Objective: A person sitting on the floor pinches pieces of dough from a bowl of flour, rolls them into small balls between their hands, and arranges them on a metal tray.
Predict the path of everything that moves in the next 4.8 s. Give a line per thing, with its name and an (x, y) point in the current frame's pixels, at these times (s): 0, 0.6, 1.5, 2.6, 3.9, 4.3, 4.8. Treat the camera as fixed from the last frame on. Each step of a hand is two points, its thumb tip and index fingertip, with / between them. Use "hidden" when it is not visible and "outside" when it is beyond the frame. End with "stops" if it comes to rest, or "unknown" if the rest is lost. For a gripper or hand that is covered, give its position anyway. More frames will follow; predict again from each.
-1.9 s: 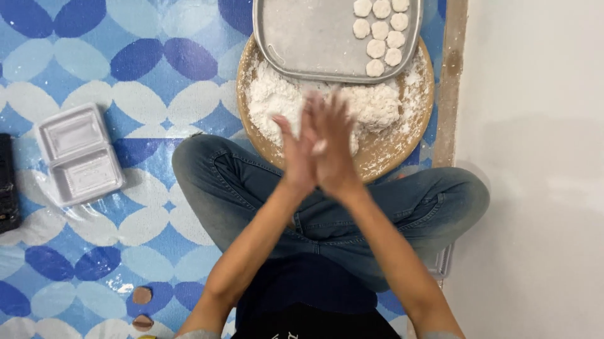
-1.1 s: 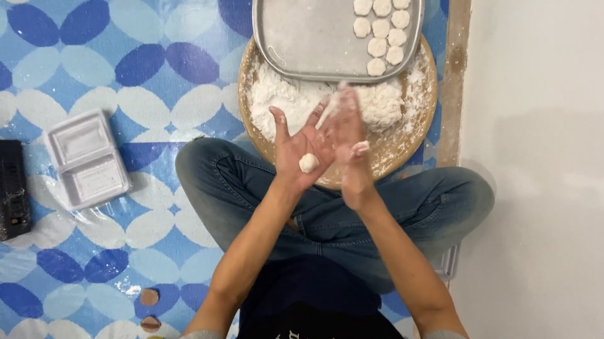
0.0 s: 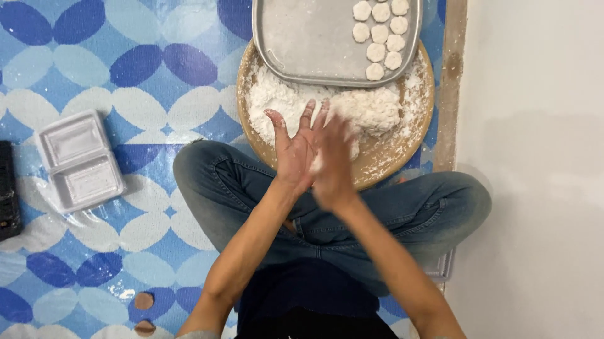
small white dough ball: (316, 165) (314, 172) hidden (275, 103) hidden hidden hidden
left hand: (268, 117)/(321, 100) (264, 112)/(318, 96) (283, 122)/(323, 110) (280, 121)/(268, 79) (263, 97)/(262, 71) (268, 109)/(280, 75) (264, 107)/(283, 85)
right hand: (310, 162)/(317, 111) (304, 141)/(330, 87) (281, 189)/(291, 127) (375, 109)/(370, 99) (366, 111)/(359, 105) (363, 117)/(353, 114) (362, 118)/(351, 114)

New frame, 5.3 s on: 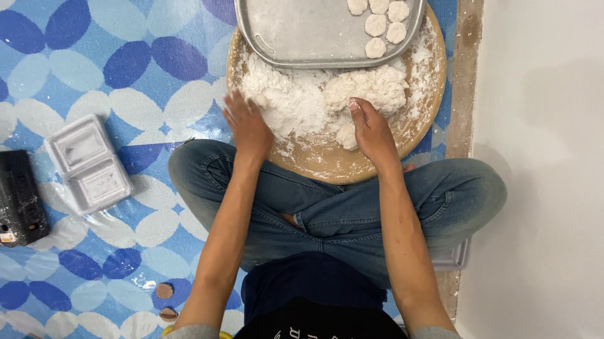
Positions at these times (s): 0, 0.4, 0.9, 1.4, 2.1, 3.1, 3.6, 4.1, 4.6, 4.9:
left hand: (253, 127)/(250, 98) (281, 124)/(273, 95) (284, 124)/(266, 94) (277, 111)/(255, 88) (302, 139)/(306, 111) (290, 137)/(284, 102) (267, 114)/(268, 93) (289, 132)/(293, 96) (298, 138)/(309, 124) (300, 134)/(304, 124)
right hand: (356, 109)/(350, 103) (351, 111)/(347, 104) (352, 113)/(347, 106) (351, 112)/(348, 106) (353, 112)/(349, 105) (305, 140)/(295, 114) (303, 169)/(294, 140) (310, 163)/(307, 146) (333, 149)/(329, 133) (335, 149)/(328, 133)

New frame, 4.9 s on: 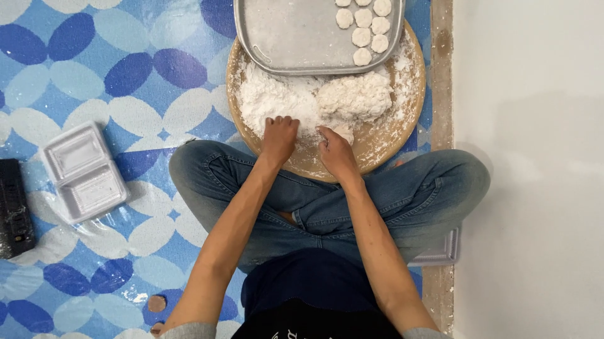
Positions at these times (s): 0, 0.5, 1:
left hand: (292, 136)/(295, 126) (299, 122)/(299, 117) (303, 127)/(302, 122)
right hand: (325, 144)/(318, 130) (312, 149)/(313, 117) (297, 145)/(307, 111)

